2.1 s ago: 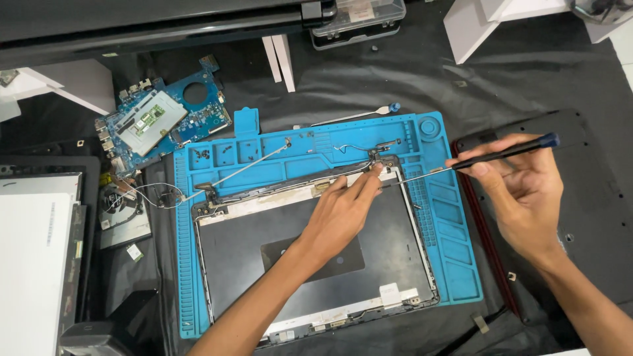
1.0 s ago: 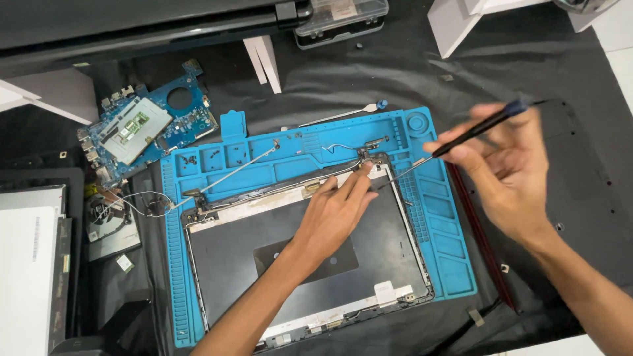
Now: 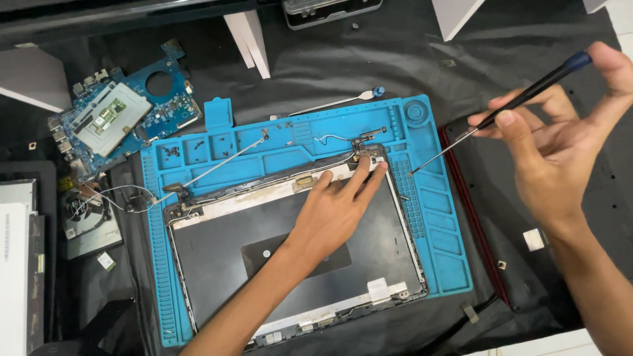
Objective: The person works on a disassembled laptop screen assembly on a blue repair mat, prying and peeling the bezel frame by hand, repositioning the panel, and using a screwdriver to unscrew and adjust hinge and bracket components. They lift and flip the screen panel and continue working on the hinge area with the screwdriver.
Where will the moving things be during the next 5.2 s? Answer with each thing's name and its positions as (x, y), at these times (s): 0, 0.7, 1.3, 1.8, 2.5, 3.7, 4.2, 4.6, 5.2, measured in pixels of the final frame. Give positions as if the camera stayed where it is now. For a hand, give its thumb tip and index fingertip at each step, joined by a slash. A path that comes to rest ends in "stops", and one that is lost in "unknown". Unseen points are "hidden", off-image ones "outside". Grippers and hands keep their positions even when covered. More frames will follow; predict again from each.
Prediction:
black and blue screwdriver: (497, 115) (496, 112) (493, 117) (474, 130) (471, 167) (465, 124) (406, 122) (402, 120) (395, 122)
left hand: (349, 198)/(378, 162) (366, 210)/(379, 169) (363, 196)/(371, 173) (367, 189)/(373, 179) (380, 187)/(367, 187) (389, 191)/(378, 162) (377, 200)/(376, 166) stops
right hand: (508, 124)/(595, 67) (509, 121)/(590, 65) (505, 123)/(590, 72) (476, 134)/(552, 97) (458, 169)/(511, 140) (459, 125)/(530, 96) (415, 134)/(457, 100) (403, 126)/(448, 100) (394, 131)/(444, 99)

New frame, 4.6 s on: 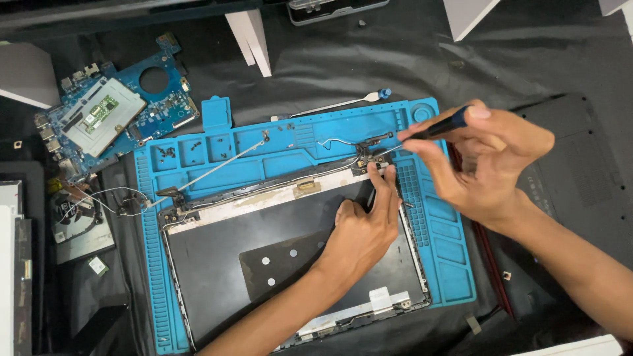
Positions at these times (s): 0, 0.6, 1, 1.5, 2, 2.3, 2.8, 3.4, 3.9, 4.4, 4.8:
black and blue screwdriver: (420, 135) (413, 134) (406, 134) (405, 128) (423, 100) (434, 155) (429, 160) stops
laptop screen back cover: (295, 258) (295, 258) (295, 258) (295, 258) (295, 258) (295, 252) (300, 269) (324, 296) stops
left hand: (383, 205)/(379, 178) (384, 206)/(380, 177) (387, 205)/(381, 173) (378, 207)/(383, 172) (373, 210)/(383, 174) (338, 185)/(318, 160) (367, 213)/(341, 180) (435, 269)/(421, 221) (412, 252)/(410, 235) (422, 265)/(422, 249) (416, 254)/(418, 234)
right hand: (417, 135)/(472, 115) (408, 142)/(468, 112) (423, 131)/(461, 106) (424, 127)/(464, 107) (453, 96)/(503, 61) (428, 146)/(438, 127) (434, 198)/(422, 176) (472, 259)/(464, 236) (484, 264)/(473, 241) (481, 268)/(471, 240) (483, 268)/(469, 232)

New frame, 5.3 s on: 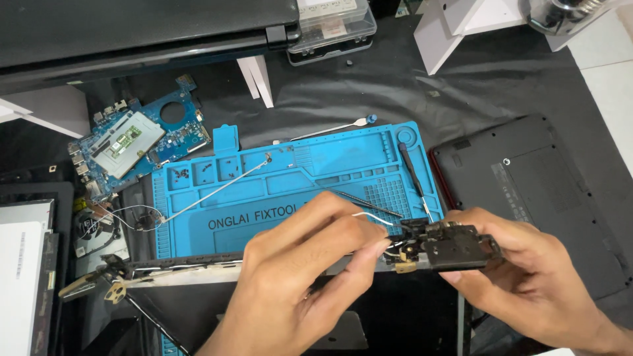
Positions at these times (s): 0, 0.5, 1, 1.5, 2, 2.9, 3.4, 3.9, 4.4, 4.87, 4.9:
laptop screen back cover: (307, 316) (305, 317) (299, 317) (290, 314) (293, 276) (285, 292) (287, 289) (292, 289) (286, 291) (296, 286) (296, 285)
left hand: (377, 254)/(377, 236) (377, 263)/(394, 232) (389, 246)/(392, 229) (381, 234)/(355, 222) (357, 187)/(340, 147) (186, 267)/(161, 242) (172, 266)/(158, 247) (157, 262)/(156, 242) (171, 255)/(156, 240) (192, 242)/(167, 220) (192, 241)/(170, 219)
right hand: (455, 278)/(439, 242) (451, 272)/(435, 237) (448, 269)/(430, 237) (420, 251)/(409, 240) (414, 237)/(415, 218) (397, 294)/(391, 259) (381, 257)/(388, 236) (227, 195)/(213, 185) (225, 194)/(232, 185) (248, 203)/(239, 193) (253, 208)/(241, 197)

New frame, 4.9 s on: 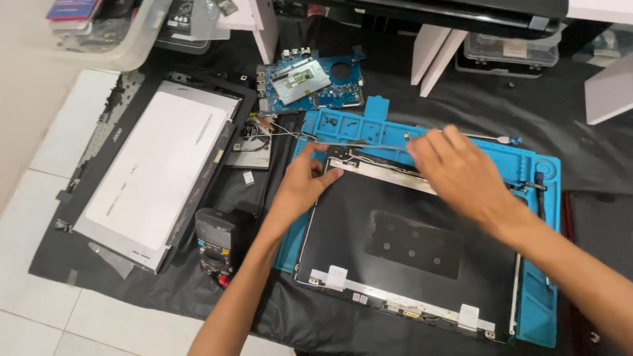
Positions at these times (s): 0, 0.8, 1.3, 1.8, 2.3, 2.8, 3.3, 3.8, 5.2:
long metal hinge bracket: (360, 145) (340, 103) (445, 192) (391, 227) (352, 236) (325, 233) (321, 229) (318, 233) (314, 226)
left hand: (338, 172)/(326, 148) (329, 165)/(332, 157) (329, 163)/(326, 162) (327, 166)/(320, 167) (326, 163)/(328, 163) (320, 163)/(327, 163) (326, 165)/(329, 165) (326, 167)/(329, 165) (334, 164)/(329, 158)
right hand: (421, 159)/(418, 146) (376, 128)/(374, 128) (481, 248)/(465, 246) (416, 279)/(412, 276) (356, 285)/(361, 283) (326, 277)/(327, 270) (320, 267)/(321, 260) (352, 209)/(342, 191) (349, 192)/(337, 171)

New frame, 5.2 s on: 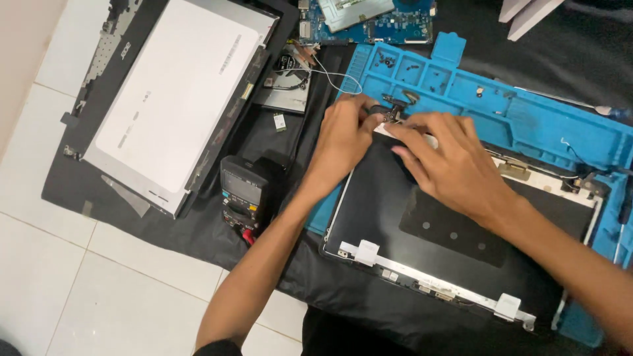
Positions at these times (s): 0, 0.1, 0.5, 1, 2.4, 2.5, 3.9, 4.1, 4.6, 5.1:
black and blue screwdriver: (623, 220) (623, 220) (623, 220) (632, 208) outside outside (570, 207) (564, 203) (598, 110) (434, 80)
laptop screen back cover: (460, 220) (460, 220) (438, 216) (433, 211) (459, 222) stops
long metal hinge bracket: (346, 186) (347, 187) (363, 177) hidden (367, 165) (367, 165) (367, 165) (367, 165) (367, 165) hidden
left hand: (380, 117)/(374, 109) (382, 115)/(376, 105) (379, 115)/(365, 103) (415, 121)/(413, 116) (486, 139)/(488, 125) (482, 138)/(484, 127) (458, 141)/(463, 127) (455, 141)/(463, 126) (378, 100)/(388, 71) (381, 158)/(381, 119)
right hand: (399, 155)/(390, 128) (410, 173)/(400, 149) outside (631, 198)/outside outside outside (558, 217)/(606, 211) (552, 215)/(599, 206) (588, 118)/outside (438, 92)/(480, 47)

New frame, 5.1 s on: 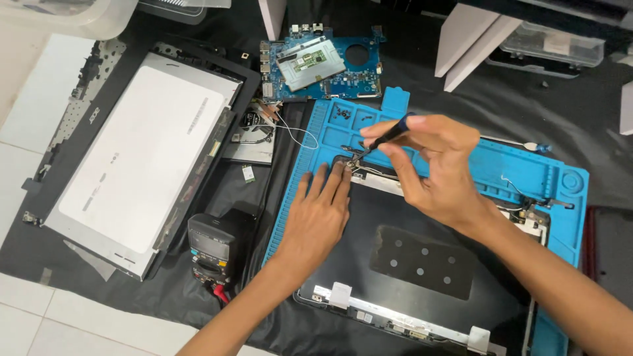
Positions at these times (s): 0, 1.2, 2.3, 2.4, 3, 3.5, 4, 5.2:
black and blue screwdriver: (381, 141) (361, 136) (359, 133) (355, 136) (373, 136) (563, 259) (547, 331) (562, 324)
laptop screen back cover: (420, 260) (420, 260) (420, 260) (420, 260) (420, 260) (420, 260) (424, 253) (431, 235)
long metal hinge bracket: hidden hidden hidden hidden hidden hidden (346, 181) (362, 156)
left hand: (346, 203)/(344, 168) (346, 204)/(345, 167) (349, 209)/(355, 170) (350, 207)/(356, 169) (352, 204)/(360, 167) (357, 200)/(362, 170) (369, 162)/(375, 147) (445, 127)/(458, 111)
right hand: (387, 149)/(414, 118) (361, 136)/(375, 109) (361, 130)/(376, 112) (354, 137)/(365, 118) (374, 128)/(399, 108) (555, 254)/(568, 217) (518, 328)/(532, 291) (538, 333)/(533, 308)

